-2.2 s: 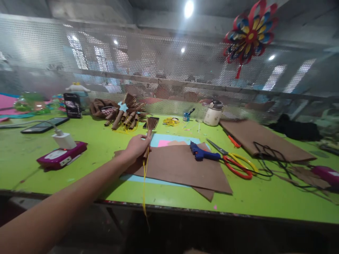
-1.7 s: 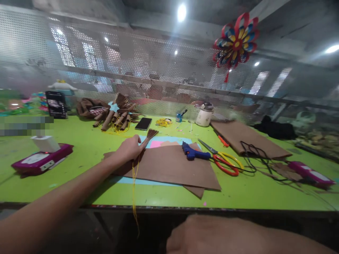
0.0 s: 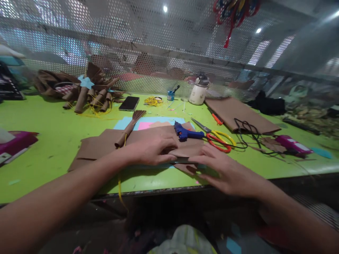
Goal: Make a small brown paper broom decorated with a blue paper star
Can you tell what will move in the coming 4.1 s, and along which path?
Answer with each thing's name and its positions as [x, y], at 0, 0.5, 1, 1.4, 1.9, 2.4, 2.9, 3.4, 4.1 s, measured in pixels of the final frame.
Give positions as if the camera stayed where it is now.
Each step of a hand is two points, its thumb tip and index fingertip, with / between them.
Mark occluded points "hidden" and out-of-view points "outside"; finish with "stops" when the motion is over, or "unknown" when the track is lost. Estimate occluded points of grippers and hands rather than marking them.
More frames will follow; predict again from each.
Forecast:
blue hot glue gun: [186, 133] [186, 133] [186, 133] [186, 133] [186, 133] [186, 133] [186, 133] [196, 119] [206, 115]
large brown paper sheet: [177, 150] [177, 149] [174, 145] [175, 137] [176, 140] [172, 135] [174, 137] [171, 135] [170, 131]
right hand: [201, 172]/[192, 168] [198, 175]/[196, 177] [202, 167]/[195, 166] [198, 174]/[193, 172] [201, 151]/[200, 152] [199, 133]/[196, 134] [198, 126]/[195, 126] [203, 122]/[202, 120] [210, 113]/[209, 114]

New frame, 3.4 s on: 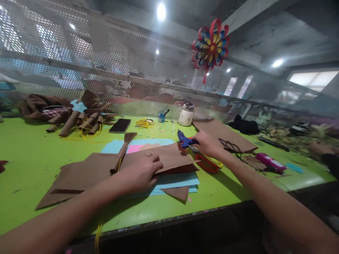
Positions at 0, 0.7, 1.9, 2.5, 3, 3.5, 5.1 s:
blue hot glue gun: [186, 141] [195, 137] [197, 139] stops
large brown paper sheet: [163, 158] [161, 154] [165, 153] [165, 148] [165, 153] [166, 148] [157, 137]
light blue paper sheets: [171, 181] [171, 181] [171, 181] [171, 181] [170, 174] [172, 156] [160, 150]
small brown paper square: hidden hidden hidden hidden hidden [174, 163] [168, 166]
left hand: [158, 175]/[160, 174] [154, 164]/[153, 167] unknown
right hand: [193, 144]/[192, 142] [198, 135]/[198, 136] [186, 150]/[185, 147] [196, 173]/[190, 163] [186, 166]/[179, 161] [188, 151]/[185, 148] [179, 159]/[174, 161]

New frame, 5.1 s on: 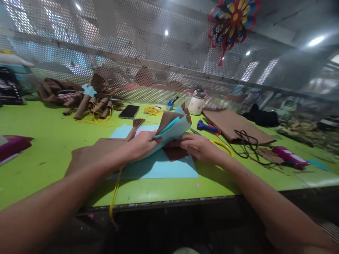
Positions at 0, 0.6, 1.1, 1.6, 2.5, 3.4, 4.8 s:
large brown paper sheet: [165, 122] [165, 122] [165, 123] [167, 141] [172, 166] stops
light blue paper sheets: [168, 135] [168, 135] [168, 135] [173, 153] [153, 177] stops
small brown paper square: [175, 151] [175, 150] [172, 149] [246, 102] [174, 140] [174, 147] [185, 142]
small brown paper square: hidden hidden hidden hidden hidden [177, 161] [157, 154]
left hand: [163, 139]/[163, 140] [163, 139]/[163, 139] [163, 140]/[163, 141] [165, 159]/[167, 157] [160, 152]/[151, 157] [175, 135]/[177, 140] [156, 140]/[154, 141]
right hand: [188, 145]/[182, 147] [181, 159]/[179, 152] [178, 156]/[178, 158] [262, 102]/[259, 114] [183, 146]/[178, 146] [181, 138]/[180, 143] [187, 134]/[186, 129]

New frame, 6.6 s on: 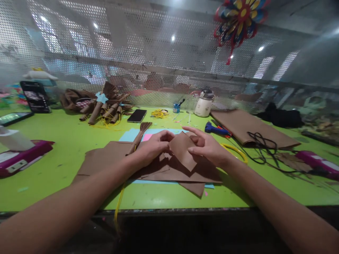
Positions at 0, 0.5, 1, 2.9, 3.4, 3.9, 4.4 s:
small brown paper square: [184, 150] [178, 153] [179, 153] [180, 158] [181, 159] [181, 161] [183, 161]
left hand: [173, 147]/[179, 140] [177, 145]/[173, 152] [178, 145]/[178, 143] [175, 139]/[179, 147] [180, 148]/[178, 157] [180, 148]/[179, 156] [181, 150]/[176, 159]
right hand: [190, 152]/[183, 128] [186, 147]/[183, 139] [186, 146]/[187, 145] [187, 149]/[186, 147] [188, 149]/[186, 146] [183, 149]/[184, 151] [185, 146]/[187, 152]

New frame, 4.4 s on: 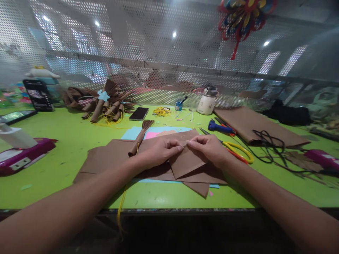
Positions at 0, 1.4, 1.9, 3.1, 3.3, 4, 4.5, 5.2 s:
small brown paper square: [186, 159] [192, 156] [193, 154] [196, 158] [195, 164] [186, 150] [184, 149] [188, 150]
left hand: [185, 148]/[180, 157] [185, 148]/[181, 154] [183, 147]/[181, 153] [182, 142]/[185, 145] [181, 140]/[184, 148] [182, 156]/[181, 159] [183, 157]/[182, 159] [178, 158]/[180, 161]
right hand: [189, 143]/[191, 150] [194, 141]/[195, 143] [198, 137]/[199, 140] [199, 144]/[192, 145] [192, 155]/[188, 158] [192, 158]/[191, 162] [188, 158]/[185, 161] [201, 157]/[200, 161]

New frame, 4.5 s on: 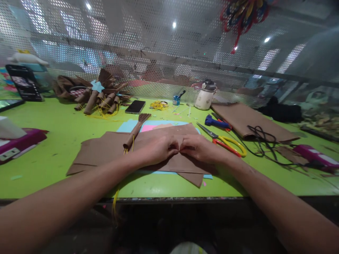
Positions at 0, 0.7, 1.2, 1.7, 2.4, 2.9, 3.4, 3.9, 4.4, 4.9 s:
small brown paper square: [180, 143] [184, 144] [184, 144] [182, 144] [183, 145] [185, 145] [185, 146] [180, 142] [179, 157] [180, 159]
left hand: [178, 150]/[178, 152] [174, 151]/[176, 154] [173, 151]/[174, 154] [175, 150]/[175, 153] [176, 152]/[172, 155] [176, 155]/[174, 155] [175, 152]/[174, 156] [180, 146]/[173, 155] [179, 146]/[175, 154] [180, 149]/[172, 157]
right hand: [183, 151]/[180, 154] [196, 151]/[194, 155] [195, 152]/[196, 154] [189, 152]/[189, 155] [193, 155]/[194, 158] [196, 156]/[195, 160] [196, 154]/[194, 158] [190, 148]/[187, 151] [183, 148]/[188, 154] [185, 150]/[191, 155]

